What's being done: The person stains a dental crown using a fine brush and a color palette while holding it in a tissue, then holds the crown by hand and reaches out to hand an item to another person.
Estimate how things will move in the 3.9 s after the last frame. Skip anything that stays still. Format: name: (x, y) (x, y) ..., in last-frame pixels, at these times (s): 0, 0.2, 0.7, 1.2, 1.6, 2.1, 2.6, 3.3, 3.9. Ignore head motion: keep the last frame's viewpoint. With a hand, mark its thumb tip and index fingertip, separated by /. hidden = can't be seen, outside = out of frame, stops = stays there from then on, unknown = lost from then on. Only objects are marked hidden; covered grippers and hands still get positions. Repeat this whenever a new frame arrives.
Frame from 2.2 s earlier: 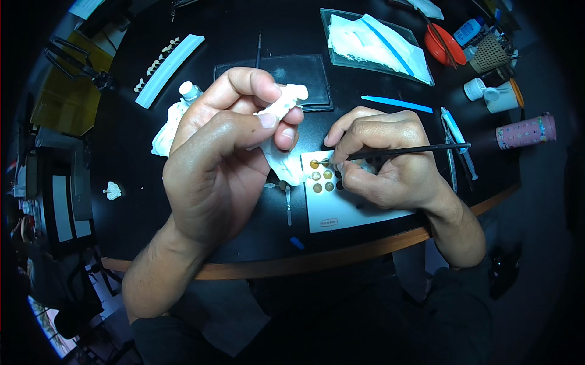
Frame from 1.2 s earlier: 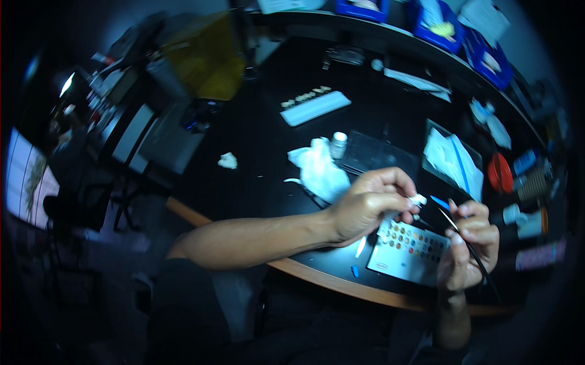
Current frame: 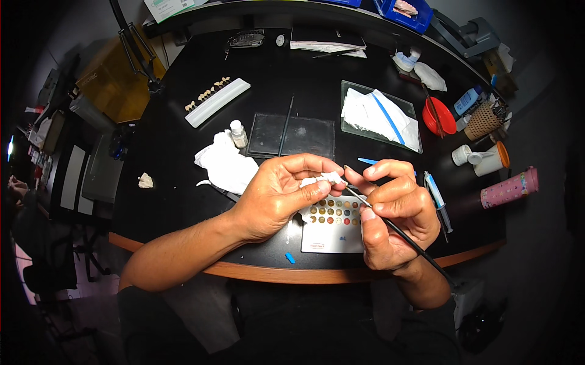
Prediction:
fine black paintbrush: (401, 234) (401, 234) (397, 231) (401, 239) (401, 245) (396, 244) (397, 243) (390, 192) (367, 223)
dental crown in white tissue: (322, 180) (323, 181) (324, 181) (323, 184) (325, 186) (324, 186) (324, 187) (299, 141) (303, 143)
left hand: (327, 188)/(338, 172) (331, 188)/(341, 171) (329, 186)/(342, 173) (329, 192)/(339, 180) (329, 193)/(340, 181) (329, 194)/(339, 181) (328, 195)/(339, 182) (297, 147)/(313, 134) (299, 148)/(315, 134)
right hand: (364, 208)/(377, 209) (366, 210)/(378, 209) (366, 212)/(380, 207) (366, 212)/(380, 215) (364, 212)/(378, 216) (361, 212)/(375, 218) (362, 213)/(376, 217) (352, 192)/(357, 190) (334, 210)/(341, 211)

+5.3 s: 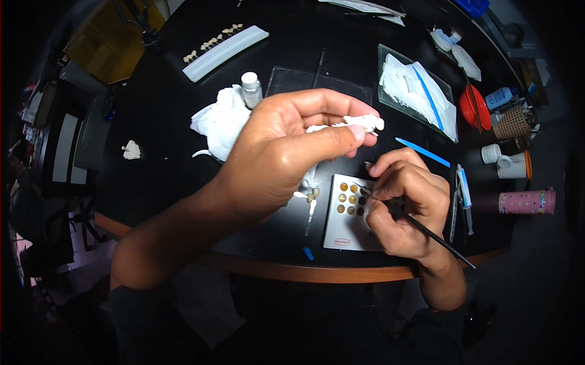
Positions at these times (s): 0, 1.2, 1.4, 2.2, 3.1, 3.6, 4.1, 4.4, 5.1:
fine black paintbrush: (417, 224) (446, 255) (444, 256) (440, 252) (443, 254) stops
dental crown in white tissue: (356, 122) (369, 172) stops
left hand: (356, 130)/(371, 114) (379, 185)/(392, 171) stops
right hand: (378, 199)/(386, 200) (413, 216)/(431, 224) (412, 214)/(428, 223) (409, 213)/(425, 223) (413, 213)/(429, 223) stops

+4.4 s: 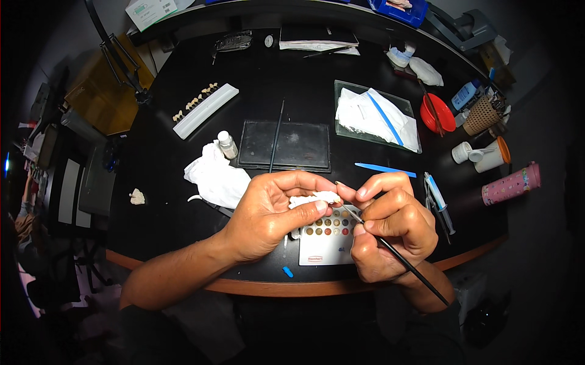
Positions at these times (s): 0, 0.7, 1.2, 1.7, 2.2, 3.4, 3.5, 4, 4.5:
fine black paintbrush: (395, 253) (398, 252) (395, 250) (395, 252) (397, 253) (365, 233) (365, 233) (364, 235) (389, 234)
dental crown in white tissue: (317, 197) (318, 197) (317, 196) (317, 197) (317, 198) (297, 155) (299, 154) (300, 158) (303, 169)
right hand: (360, 223)/(372, 229) (362, 222)/(375, 227) (360, 223)/(374, 227) (359, 224)/(371, 228) (361, 225)/(374, 229) (331, 222)/(336, 221) (330, 222)/(335, 221) (329, 224)/(334, 221) (353, 216)/(361, 217)

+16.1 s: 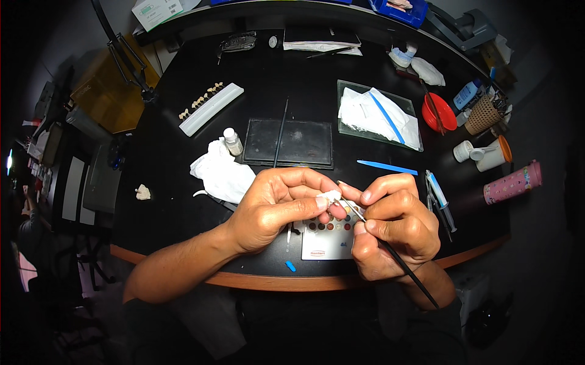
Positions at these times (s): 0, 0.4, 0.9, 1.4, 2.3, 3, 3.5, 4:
fine black paintbrush: (393, 254) (412, 241) (422, 232) (403, 246) (392, 261) (387, 263) stops
dental crown in white tissue: hidden (317, 185) (321, 179) (340, 202) (345, 210) stops
right hand: (359, 221)/(370, 229) (384, 214)/(394, 217) (392, 204)/(403, 207) (366, 219)/(377, 217) (364, 234)/(379, 241) (357, 232)/(373, 241) stops

